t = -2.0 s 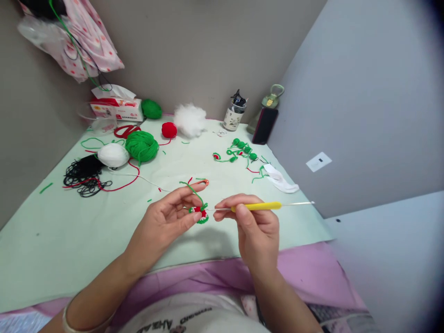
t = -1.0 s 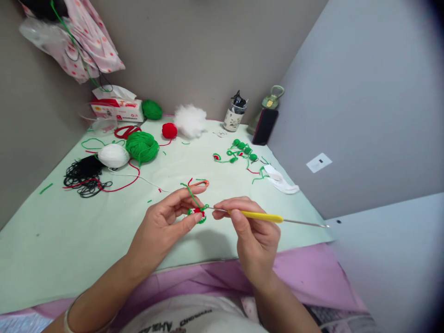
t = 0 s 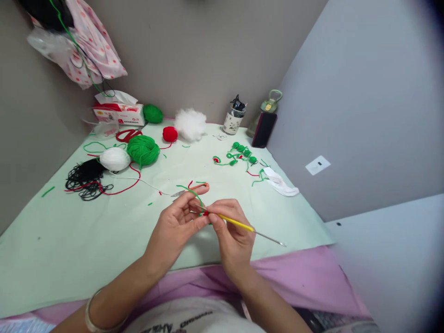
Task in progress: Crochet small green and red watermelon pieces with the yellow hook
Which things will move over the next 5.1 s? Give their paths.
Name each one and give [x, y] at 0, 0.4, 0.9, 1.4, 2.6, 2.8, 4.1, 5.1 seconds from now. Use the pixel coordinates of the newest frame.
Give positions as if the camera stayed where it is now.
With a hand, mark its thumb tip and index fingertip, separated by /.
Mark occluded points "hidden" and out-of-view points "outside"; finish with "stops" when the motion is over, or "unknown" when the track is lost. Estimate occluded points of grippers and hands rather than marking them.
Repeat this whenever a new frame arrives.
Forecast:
yellow crochet hook: [239, 224] [240, 215] [230, 217] [246, 215] [244, 226] [245, 219] [229, 241] [255, 221]
small crocheted watermelon piece: [206, 214] [211, 218] [209, 236] [215, 222] [211, 216] [212, 215] [206, 218] [201, 216]
left hand: [212, 214]/[207, 190] [195, 192]/[203, 184] [173, 176]/[182, 181] [200, 218]/[206, 217] [212, 209]/[212, 189] [211, 208]/[211, 188] [208, 204]/[209, 188] [204, 203]/[209, 186]
right hand: [213, 213]/[208, 209] [214, 211]/[212, 209] [208, 226]/[207, 224] [216, 214]/[215, 213] [220, 215]/[212, 206] [222, 211]/[215, 207] [214, 220]/[203, 209] [236, 214]/[226, 208]

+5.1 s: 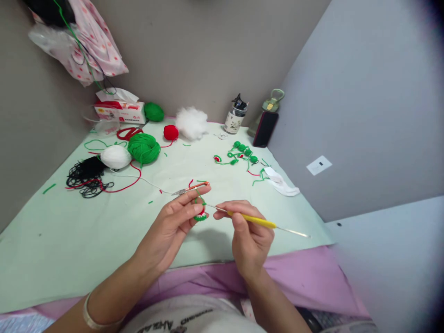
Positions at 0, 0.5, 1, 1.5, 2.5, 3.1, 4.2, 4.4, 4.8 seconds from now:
yellow crochet hook: [255, 220] [230, 242] [247, 213] [239, 245] [254, 212] [229, 257] [258, 216] [258, 206] [255, 226]
small crocheted watermelon piece: [201, 215] [207, 221] [205, 215] [205, 211] [202, 215] hidden [202, 220] [203, 221] [209, 224]
left hand: [204, 202]/[209, 185] [208, 206]/[210, 189] [210, 206]/[212, 197] [207, 201]/[211, 194] [204, 200]/[206, 201] [211, 206]/[206, 207] [205, 201]/[202, 204] [208, 204]/[204, 210] [212, 206]/[208, 210]
right hand: [236, 213]/[226, 208] [215, 221]/[205, 210] [226, 209]/[219, 207] [216, 219]/[208, 212] [239, 209]/[230, 207] [217, 226]/[207, 217] [242, 213]/[230, 212] [247, 205]/[236, 209] [230, 218]/[220, 216]

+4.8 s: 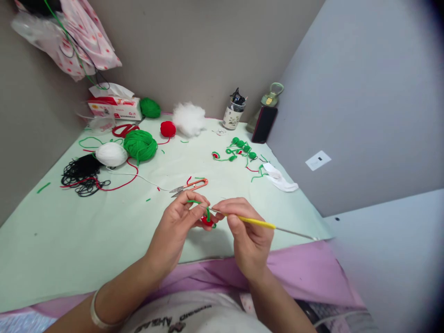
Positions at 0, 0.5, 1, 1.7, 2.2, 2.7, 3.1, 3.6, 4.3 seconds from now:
yellow crochet hook: [255, 222] [241, 244] [258, 208] [254, 208] [254, 220] [251, 227] [252, 223] [251, 232] [249, 224]
small crocheted watermelon piece: [207, 221] [207, 222] [198, 221] [199, 218] [200, 219] [203, 219] [207, 222] [206, 218] [209, 223]
left hand: [210, 203]/[207, 207] [206, 201]/[205, 207] [205, 201]/[200, 209] [203, 199]/[199, 207] [204, 199]/[200, 208] [202, 197]/[202, 205] [202, 198]/[201, 207] [197, 197]/[196, 204] [199, 199]/[200, 207]
right hand: [229, 215]/[218, 213] [218, 221]/[209, 214] [242, 205]/[232, 206] [236, 206]/[227, 207] [231, 214]/[222, 213] [225, 216]/[217, 212] [226, 215]/[217, 212] [227, 218]/[218, 213] [225, 218]/[215, 216]

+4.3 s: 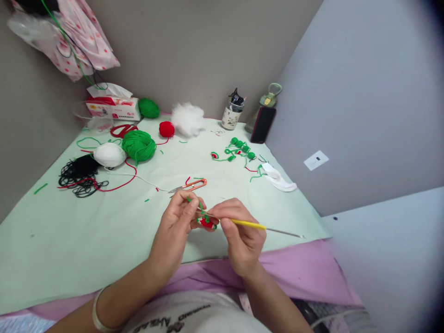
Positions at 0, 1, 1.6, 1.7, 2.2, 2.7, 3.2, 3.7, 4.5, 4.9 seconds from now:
yellow crochet hook: [247, 224] [250, 224] [248, 209] [251, 208] [258, 182] [233, 150] [212, 165] [211, 161] [205, 169] [206, 169]
small crocheted watermelon piece: [207, 223] [186, 219] [186, 224] [183, 223] [191, 199] [179, 184] [185, 189] [191, 190] [189, 191] [186, 184]
left hand: [198, 199]/[198, 207] [199, 196]/[194, 206] [204, 201]/[200, 209] [200, 199]/[195, 208] [205, 175]/[200, 186] [191, 165]/[185, 174] [195, 171]/[189, 179] [199, 180]/[193, 188] [198, 183]/[193, 185] [193, 176]/[188, 182]
right hand: [223, 218]/[213, 216] [224, 216]/[216, 213] [234, 208]/[226, 209] [238, 206]/[231, 208] [243, 180]/[233, 183] [223, 154]/[213, 157] [198, 172]/[199, 177] [203, 167]/[200, 173] [201, 174]/[200, 179] [202, 177]/[203, 181]

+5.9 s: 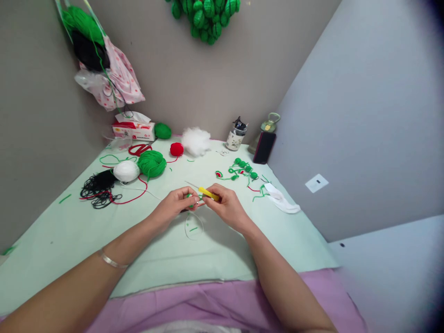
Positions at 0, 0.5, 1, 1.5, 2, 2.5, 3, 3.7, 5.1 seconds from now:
yellow crochet hook: [207, 192] [212, 185] [214, 184] [215, 184] [220, 181] [212, 187] [216, 182] hidden [217, 198]
left hand: [201, 197]/[197, 201] [201, 196]/[196, 200] [198, 193]/[196, 193] [202, 198]/[200, 206] [199, 196]/[198, 203] [199, 193]/[204, 192] [201, 196]/[200, 199] [185, 180]/[185, 184] [187, 192]/[194, 190]
right hand: [205, 199]/[205, 200] [205, 194]/[208, 198] [207, 192]/[209, 193] [211, 195]/[208, 189] [214, 183]/[207, 185] [206, 191]/[211, 201] [211, 185]/[214, 197] unknown

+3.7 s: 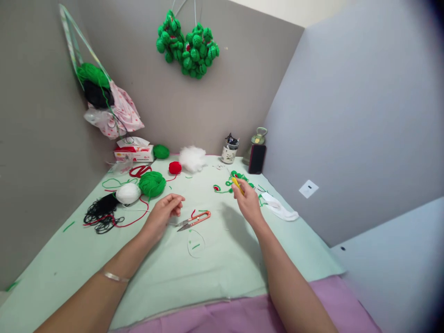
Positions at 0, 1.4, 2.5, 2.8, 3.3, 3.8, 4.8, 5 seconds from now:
loose green yarn strand: [111, 184] [111, 184] [111, 184] [111, 184] [111, 184] [112, 186] [196, 188] [191, 190]
left hand: [184, 198]/[185, 201] [187, 209]/[193, 207] [170, 207]/[177, 208] [161, 196]/[165, 197] [159, 199]/[158, 201] [131, 177]/[127, 176] [199, 174]/[195, 175] [187, 174]/[185, 174]

